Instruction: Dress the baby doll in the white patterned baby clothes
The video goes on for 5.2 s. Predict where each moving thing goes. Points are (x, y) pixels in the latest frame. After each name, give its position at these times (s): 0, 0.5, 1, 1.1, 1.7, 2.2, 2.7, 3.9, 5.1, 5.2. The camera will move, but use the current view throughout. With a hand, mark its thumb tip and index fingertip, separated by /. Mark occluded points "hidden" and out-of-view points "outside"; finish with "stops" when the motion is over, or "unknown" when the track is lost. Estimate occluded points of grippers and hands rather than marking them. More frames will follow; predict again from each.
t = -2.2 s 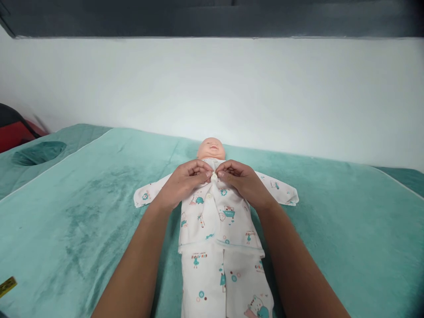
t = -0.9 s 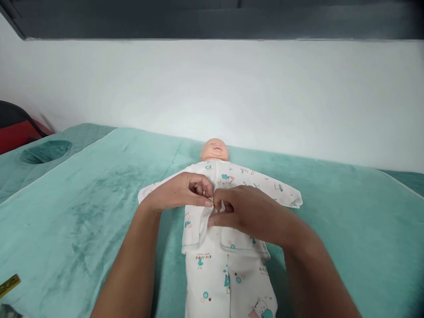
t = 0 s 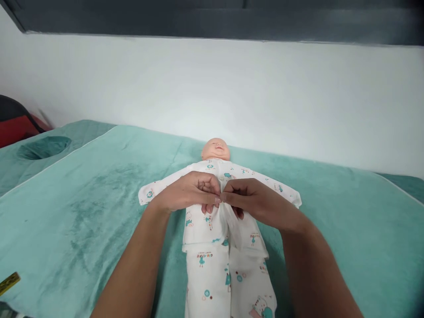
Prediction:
left hand: (224, 201)/(219, 200) (224, 200)/(217, 199) (225, 201)/(216, 199) (225, 202)/(215, 197) (218, 202)/(214, 193) (222, 202)/(220, 196) (222, 199)/(213, 213) (216, 179)/(216, 185) (132, 202)/(138, 183) (134, 207)/(146, 184)
right hand: (220, 197)/(232, 211) (227, 193)/(229, 208) (219, 211)/(229, 204) (219, 211)/(228, 203) (222, 210)/(229, 199) (226, 198)/(229, 198) (233, 176)/(234, 180) (249, 175)/(246, 171) (304, 191)/(301, 188) (305, 194)/(304, 189)

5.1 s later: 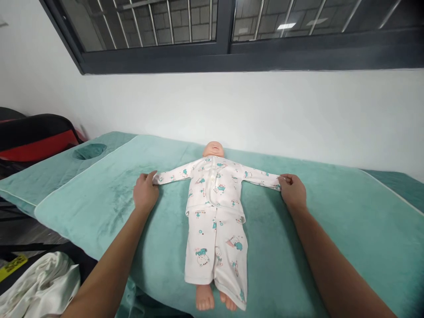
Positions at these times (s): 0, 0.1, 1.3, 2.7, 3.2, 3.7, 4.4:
baby doll in patterned pants: (215, 216) (215, 216) (214, 209) (214, 209) (215, 211) (220, 198) (219, 194)
white patterned baby jacket: (215, 185) (212, 184) (212, 184) (212, 184) (213, 184) (221, 171) (220, 168)
left hand: (152, 184)/(157, 172) (154, 187)/(162, 173) (194, 299)/(193, 290) outside/(197, 312) (193, 182)/(193, 179) (208, 165)/(206, 159) (196, 183)/(197, 182)
right hand: (281, 178)/(281, 177) (279, 179)/(282, 176) outside (217, 317)/outside (239, 180)/(238, 191) (241, 176)/(238, 169) (243, 189)/(243, 181)

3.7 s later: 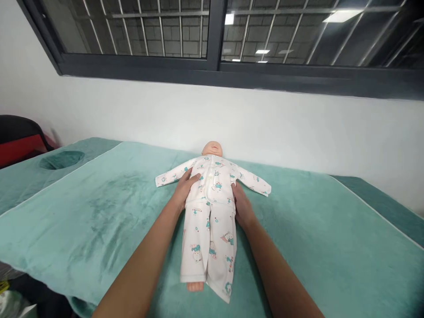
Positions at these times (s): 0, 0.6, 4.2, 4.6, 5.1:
left hand: (201, 174)/(198, 168) (189, 193)/(189, 192) (186, 212)/(189, 202) (184, 216)/(190, 203) (182, 217)/(189, 205)
right hand: (233, 185)/(229, 178) (234, 198)/(234, 190) (301, 222)/(298, 215) (303, 239)/(303, 221) (308, 266)/(301, 268)

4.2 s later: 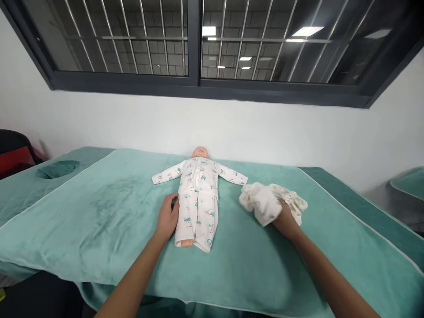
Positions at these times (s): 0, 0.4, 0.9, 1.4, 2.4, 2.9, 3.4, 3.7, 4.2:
left hand: (178, 202)/(180, 195) (177, 206)/(181, 196) (175, 207)/(180, 198) (174, 207)/(180, 199) (174, 222)/(172, 209) (172, 215)/(168, 203) (173, 210)/(171, 197) (171, 204)/(170, 196) (195, 160)/(201, 157)
right hand: (265, 201)/(263, 197) (268, 214)/(268, 202) (267, 230)/(262, 232) (261, 232)/(257, 235) (257, 232)/(251, 236) (255, 231)/(250, 233) (235, 228)/(229, 223) (233, 221)/(227, 218) (198, 158)/(201, 161)

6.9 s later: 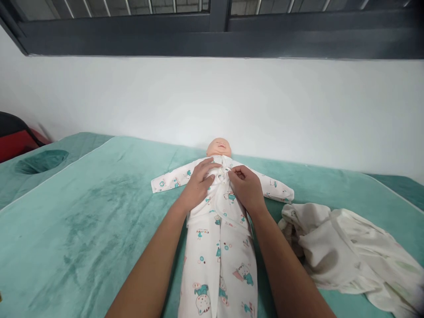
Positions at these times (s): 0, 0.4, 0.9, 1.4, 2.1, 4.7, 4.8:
left hand: (214, 177)/(222, 169) (219, 186)/(224, 181) (220, 187)/(222, 185) (217, 186)/(222, 188) (225, 188)/(217, 184) (173, 177)/(166, 177) (172, 187)/(167, 181)
right hand: (232, 173)/(231, 177) (219, 192)/(230, 199) (231, 197)/(234, 201) (228, 187)/(227, 190) (231, 184)/(232, 187) unknown

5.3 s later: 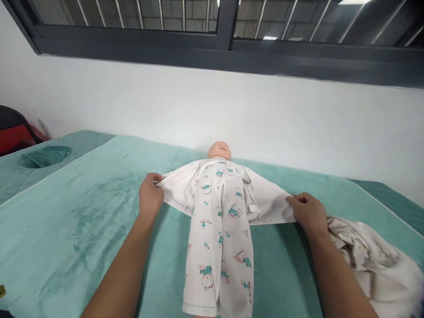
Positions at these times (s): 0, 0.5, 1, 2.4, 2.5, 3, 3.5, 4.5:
baby doll in patterned pants: (219, 223) (219, 223) (219, 223) (219, 223) (218, 218) (217, 214) (230, 211) (220, 214)
white patterned baby jacket: (224, 192) (224, 191) (223, 192) (221, 188) (221, 188) (222, 189) (200, 191) (216, 193)
left hand: (158, 192)/(163, 180) (161, 186)/(167, 177) (200, 166)/(196, 165) (189, 163)/(189, 164) (188, 164)/(189, 165) (188, 164)/(186, 168) (180, 163)/(181, 166) (176, 174)/(179, 164)
right hand: (289, 198)/(294, 204) (277, 189)/(280, 188) (241, 197)/(239, 177) (195, 169)/(193, 170) (195, 171)/(194, 172) (193, 173)/(192, 172) (207, 159)/(209, 160) (245, 173)/(241, 166)

